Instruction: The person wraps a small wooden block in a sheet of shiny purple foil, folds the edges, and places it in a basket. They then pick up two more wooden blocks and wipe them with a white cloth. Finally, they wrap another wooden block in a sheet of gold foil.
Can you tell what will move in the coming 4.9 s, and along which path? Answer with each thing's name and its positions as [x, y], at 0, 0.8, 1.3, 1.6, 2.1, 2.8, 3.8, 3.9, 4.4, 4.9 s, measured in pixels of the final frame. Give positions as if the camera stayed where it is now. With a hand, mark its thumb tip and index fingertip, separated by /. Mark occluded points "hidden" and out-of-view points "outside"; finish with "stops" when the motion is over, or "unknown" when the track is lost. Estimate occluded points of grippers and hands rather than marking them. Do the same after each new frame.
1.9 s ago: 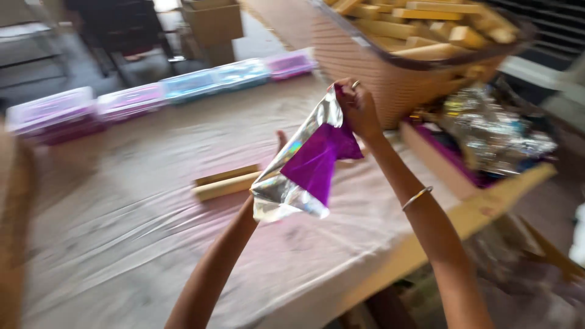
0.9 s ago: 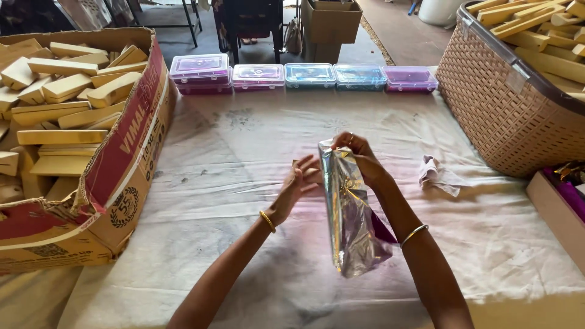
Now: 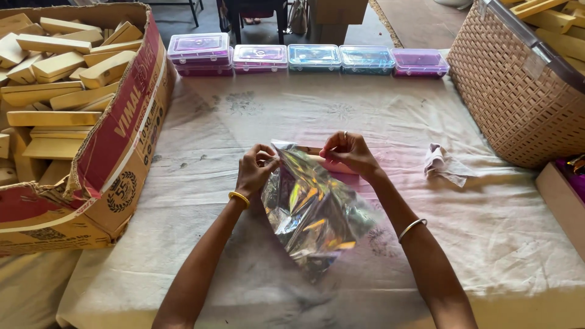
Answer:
purple and silver foil sheet: [313, 208] [274, 195] [283, 209] [291, 198] [302, 198] [340, 206] [342, 192] [342, 193] [341, 201] [344, 197]
small wooden block: [327, 161] [324, 160] [327, 153] [328, 153] [352, 128] [335, 141] [331, 145] [329, 145] [325, 143] [325, 142]
left hand: [283, 160]/[275, 156] [259, 161]/[262, 150] [275, 165]/[273, 158] [302, 186]/[278, 164] [315, 196]/[308, 152] [334, 190]/[339, 155] [346, 240]/[361, 199] [348, 242]/[364, 202] [316, 148]/[308, 132] [311, 152]/[304, 139]
right hand: [326, 153]/[327, 148] [330, 168]/[329, 159] [331, 160]/[328, 147] [330, 162]/[330, 145] [346, 141]/[356, 123] [327, 150]/[318, 138] [336, 153]/[330, 135] [334, 153]/[328, 135] [332, 150]/[323, 137] [335, 144]/[337, 135]

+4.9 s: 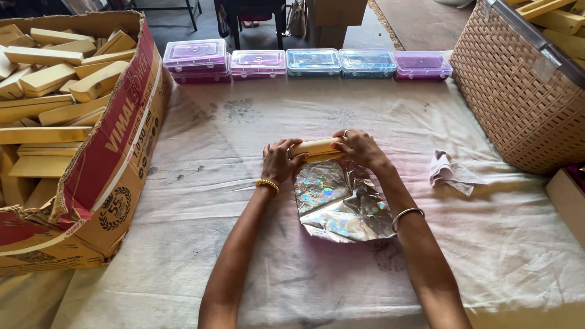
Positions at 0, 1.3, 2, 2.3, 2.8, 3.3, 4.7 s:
purple and silver foil sheet: [343, 199] [326, 190] [332, 189] [331, 189] [324, 188] [328, 186] [326, 182]
right hand: [332, 146]/[335, 137] [328, 157]/[332, 141] [329, 156]/[331, 146] [327, 158]/[332, 148] [329, 157]/[330, 144] [326, 158]/[329, 143] [323, 162]/[329, 141]

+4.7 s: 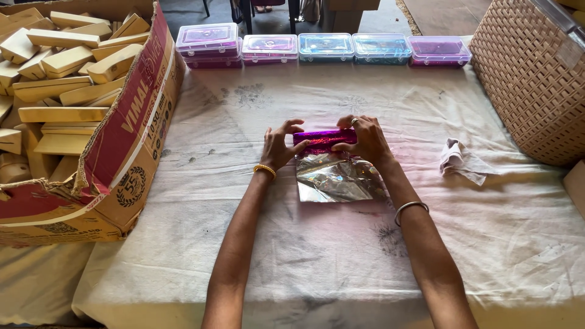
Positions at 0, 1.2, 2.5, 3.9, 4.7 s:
purple and silver foil sheet: [335, 168] [331, 156] [329, 152] [344, 134] [428, 107]
left hand: [309, 142]/[302, 121] [315, 148]/[308, 132] [318, 154]/[312, 133] [319, 159]/[305, 120] [321, 163]/[315, 133]
right hand: [333, 147]/[340, 127] [335, 147]/[336, 130] [337, 154]/[337, 137] [363, 148]/[359, 130] [428, 109]/[442, 97]

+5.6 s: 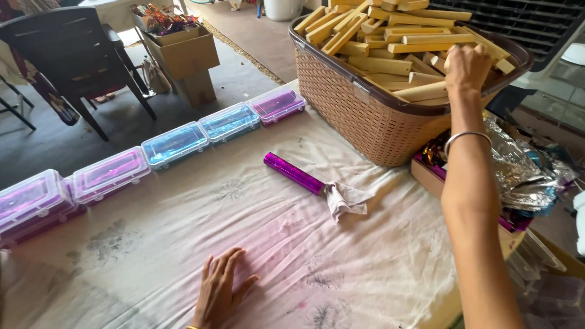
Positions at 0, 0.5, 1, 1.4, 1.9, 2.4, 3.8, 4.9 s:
slotted wooden block: hidden hidden hidden [246, 151] [203, 238] [183, 260] [177, 269] [177, 269]
slotted wooden block: hidden hidden hidden [299, 173] [249, 264] [237, 264] stops
white cloth: [346, 200] [346, 200] [346, 200] [346, 200] [346, 200] [346, 200] [198, 289] [207, 287]
left hand: [254, 277]/[240, 250] [258, 274]/[243, 249] [266, 256]/[252, 239] [253, 234]/[233, 212] [232, 238]/[212, 226] [208, 256]/[193, 249] [207, 246]/[193, 235] [182, 250]/[173, 241]
right hand: [457, 72]/[461, 63] [415, 58]/[406, 49] [373, 65]/[368, 59] [273, 171]/[268, 165] [248, 223]/[243, 214] [268, 189]/[272, 184] [216, 248]/[220, 236] [238, 213]/[242, 211]

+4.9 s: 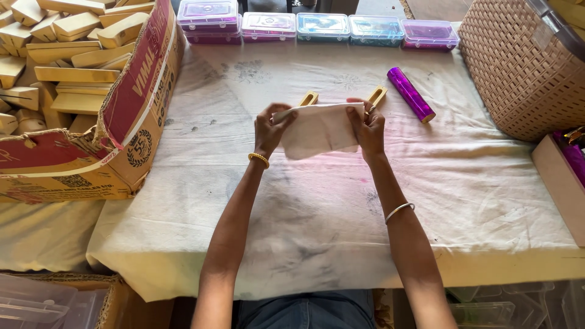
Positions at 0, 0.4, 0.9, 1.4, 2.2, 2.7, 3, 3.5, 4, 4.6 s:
white cloth: [319, 129] [316, 129] [318, 147] [325, 141] [335, 140] [322, 135] [328, 125] [332, 126] [321, 151] [320, 137]
left hand: [296, 113]/[291, 105] [283, 107]/[285, 115] [300, 132]/[289, 116] [298, 149]/[292, 116] [303, 134]/[296, 112] [314, 136]/[307, 120] [310, 126]/[308, 119] [316, 127]/[310, 121] [318, 135]/[316, 117] [290, 120]/[288, 121]
right hand: [350, 107]/[351, 110] [347, 112]/[351, 119] [320, 141]/[330, 126] [327, 133]/[327, 131] [304, 145]/[310, 134] [326, 120]/[336, 107] [343, 108]/[354, 100] [352, 104]/[366, 96] [324, 124]/[336, 103] [342, 138]/[349, 130]

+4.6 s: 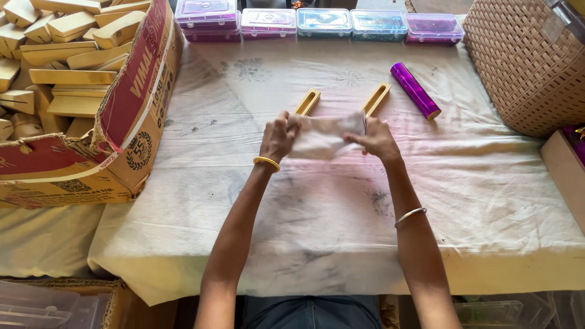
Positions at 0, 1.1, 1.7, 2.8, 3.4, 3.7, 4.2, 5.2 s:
slotted wooden block: [305, 106] [305, 106] [305, 106] [338, 130] [333, 131] [326, 134] stops
white cloth: [324, 135] [347, 147] [345, 148] [313, 130] [315, 130] [342, 121] [335, 119] [341, 131]
left hand: [293, 118]/[291, 120] [329, 140]/[326, 129] [339, 179]/[336, 150] [311, 141]/[305, 128] [304, 141]/[300, 127] [319, 147]/[307, 127] [317, 140]/[307, 123] [318, 138]/[311, 112]
right hand: [346, 136]/[353, 128] [352, 140]/[367, 123] [343, 153]/[371, 149] [318, 141]/[318, 131] [321, 138]/[324, 135] [333, 137]/[338, 130] [333, 132]/[335, 128] [336, 128]/[334, 120]

